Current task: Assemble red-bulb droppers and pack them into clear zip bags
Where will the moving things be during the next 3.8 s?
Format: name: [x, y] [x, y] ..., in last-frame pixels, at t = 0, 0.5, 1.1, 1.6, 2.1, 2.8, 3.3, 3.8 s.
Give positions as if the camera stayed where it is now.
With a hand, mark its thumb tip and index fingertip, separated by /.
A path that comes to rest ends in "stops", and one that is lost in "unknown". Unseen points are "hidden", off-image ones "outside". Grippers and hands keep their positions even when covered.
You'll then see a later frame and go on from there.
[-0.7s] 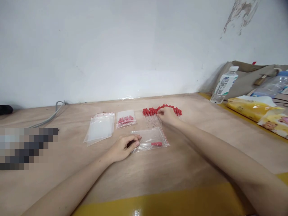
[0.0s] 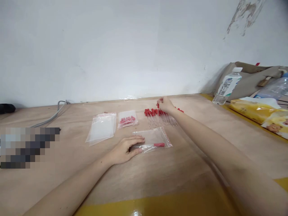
red-bulb dropper: hidden [173, 126] [163, 135] [155, 141] stops
red-bulb dropper: hidden hidden hidden hidden hidden hidden [175, 116] [174, 128]
left hand: [142, 150]/[147, 142] [142, 151]/[146, 140] [142, 151]/[147, 136] [143, 151]/[147, 137] [143, 151]/[140, 146] [142, 149]/[148, 142] stops

